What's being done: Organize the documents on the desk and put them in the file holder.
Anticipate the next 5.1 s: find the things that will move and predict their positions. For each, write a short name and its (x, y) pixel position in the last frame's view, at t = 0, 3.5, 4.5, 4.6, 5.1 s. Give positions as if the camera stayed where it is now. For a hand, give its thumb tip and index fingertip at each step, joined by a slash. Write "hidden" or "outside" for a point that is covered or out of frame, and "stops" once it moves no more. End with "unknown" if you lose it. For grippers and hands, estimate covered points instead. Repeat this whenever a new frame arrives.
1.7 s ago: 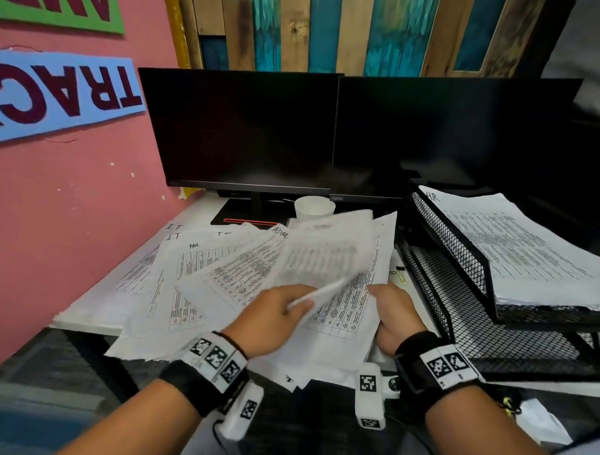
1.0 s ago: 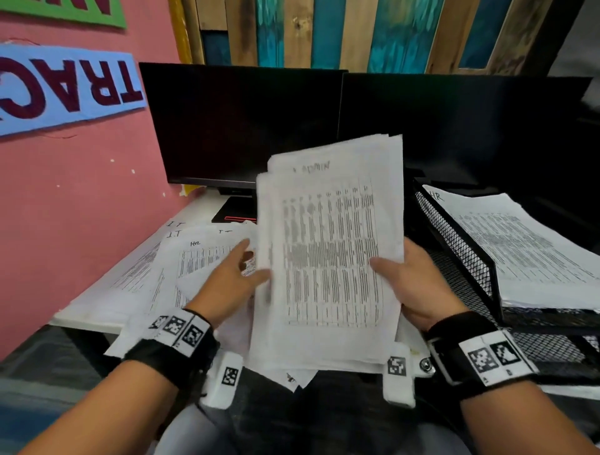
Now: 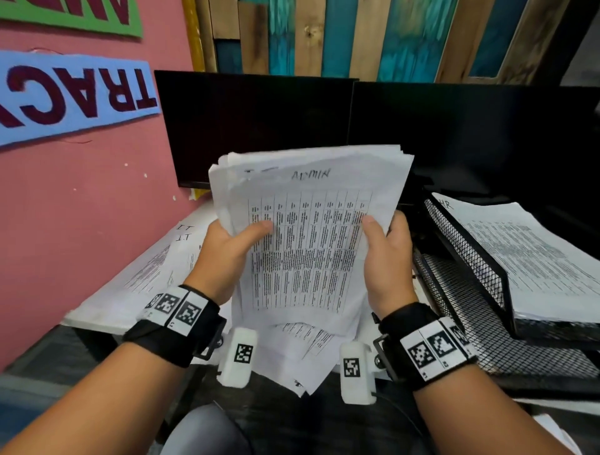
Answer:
paper stack marked ADMIN: (305, 244) (516, 250) stops
paper stack marked TASKLIST: hidden (304, 304) (317, 291) (335, 288) (393, 228)
left hand: (272, 224)/(274, 207) (252, 339)/(254, 325) (262, 333)/(263, 321) (264, 334)/(264, 316) (243, 321)/(263, 320)
right hand: (366, 217)/(369, 201) (487, 212)/(477, 193) (355, 294)/(343, 287) (371, 281)/(358, 276) (433, 241)/(424, 224)

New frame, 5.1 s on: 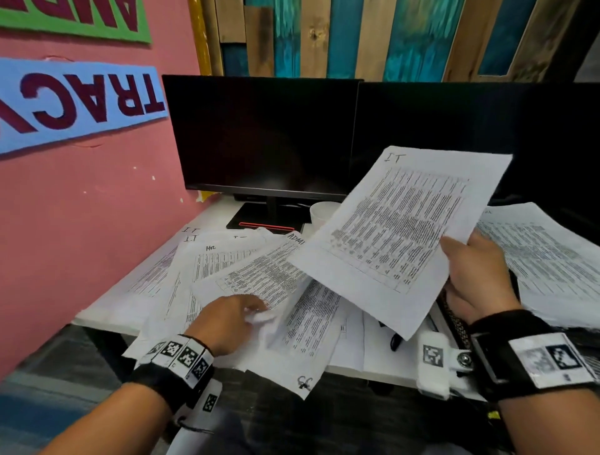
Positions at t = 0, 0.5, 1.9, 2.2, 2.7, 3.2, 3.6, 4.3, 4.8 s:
paper stack marked TASKLIST: (398, 230) (337, 290) (340, 305) (343, 303) (336, 298) (349, 300) (357, 302) (349, 296) (348, 303)
left hand: (247, 323)/(267, 321) (254, 264)/(265, 259) (237, 291)/(240, 300) (197, 265)/(203, 258) (261, 291)/(271, 285) (255, 323)/(248, 298) (241, 344)/(246, 293) (317, 330)/(340, 329) (305, 308)/(308, 294)
right hand: (439, 243)/(430, 225) (379, 295)/(366, 277) (393, 316)/(373, 299) (393, 314)/(374, 295) (380, 289)/(370, 292) (387, 310)/(375, 290) (398, 313)/(387, 293) (379, 292)/(367, 291) (378, 315)/(370, 294)

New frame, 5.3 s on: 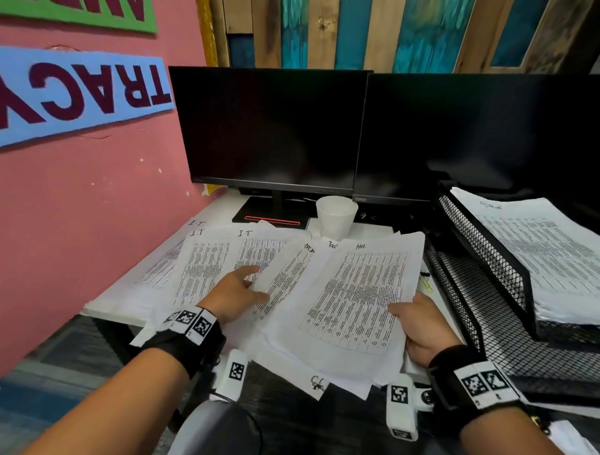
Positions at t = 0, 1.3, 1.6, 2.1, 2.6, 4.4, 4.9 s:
paper stack marked TASKLIST: (352, 300) (349, 277) (348, 257) (336, 239) (329, 248) hidden (535, 333)
left hand: (269, 299)/(261, 268) (292, 281)/(295, 272) (281, 272)/(291, 244) (287, 224)/(285, 198) (292, 246)/(293, 233) unknown
right hand: (387, 310)/(375, 289) (410, 261)/(388, 261) (390, 276)/(383, 250) (388, 244)/(385, 216) (371, 265)/(375, 242) unknown

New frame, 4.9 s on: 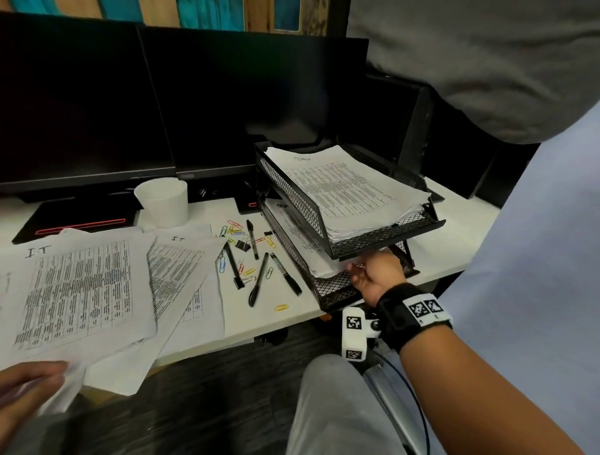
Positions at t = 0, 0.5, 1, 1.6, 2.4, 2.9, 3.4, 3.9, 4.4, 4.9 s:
paper stack marked TASKLIST: (317, 255) (311, 254) (280, 247) stops
paper stack marked IT: (84, 291) (84, 291) (84, 291) (96, 292) (207, 256) (199, 249) (161, 300) (189, 276) (173, 289) (178, 286)
right hand: (365, 262)/(360, 250) (337, 265)/(336, 254) (197, 265)/(198, 256) (178, 282)/(183, 281) (241, 244)/(223, 246) (238, 242)/(223, 226) (190, 276)/(180, 280) (224, 273)/(212, 262) (213, 283)/(200, 272) (218, 273)/(206, 268)

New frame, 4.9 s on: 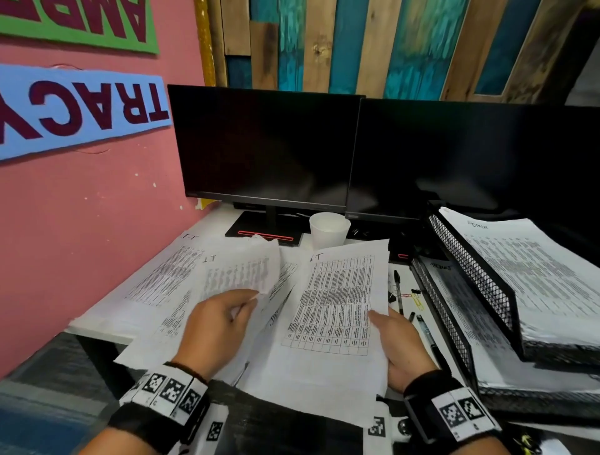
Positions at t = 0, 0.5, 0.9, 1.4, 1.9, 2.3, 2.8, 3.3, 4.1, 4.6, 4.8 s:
paper stack marked IT: (330, 314) (326, 319) (335, 311) (337, 323) (323, 317) (324, 319) (337, 320) (309, 319) (286, 283) (294, 257) (299, 269)
left hand: (254, 299)/(260, 290) (318, 359)/(342, 353) (239, 390)/(246, 318) (182, 311)/(188, 318) (315, 331)/(333, 311) (304, 339)/(308, 314) (221, 326)/(227, 324) (308, 326)/(318, 319) (259, 288)/(238, 258) (250, 233)/(243, 214) (257, 242)/(256, 228)
right hand: (370, 317)/(359, 307) (354, 335)/(342, 316) (383, 322)/(372, 306) (385, 332)/(371, 319) (362, 300)/(346, 302) (363, 334)/(349, 310) (383, 333)/(371, 314) (354, 330)/(339, 309) (338, 310)/(331, 293) (336, 255)/(343, 232) (343, 267)/(339, 243)

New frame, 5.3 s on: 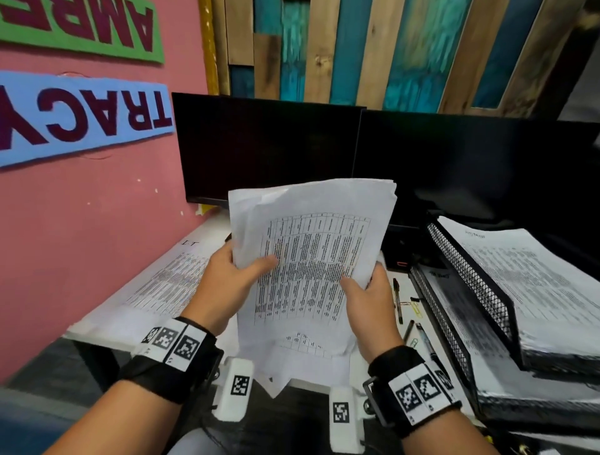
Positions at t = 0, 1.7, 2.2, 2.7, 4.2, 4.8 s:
paper stack marked IT: (307, 270) (457, 336) (495, 369) (479, 356) (471, 331) (471, 331)
printed sheet marked IT: hidden (302, 311) (302, 311) (302, 311) (332, 307) (345, 309)
printed sheet with corner mark: hidden (264, 378) (264, 378) (264, 378) (264, 378) (250, 303)
left hand: (280, 257)/(269, 240) (257, 358)/(259, 338) unknown
right hand: (343, 278)/(347, 256) (543, 422)/(513, 402) (569, 398)/(564, 394) (553, 378)/(546, 358) (368, 320)/(362, 304) (371, 317)/(379, 305)

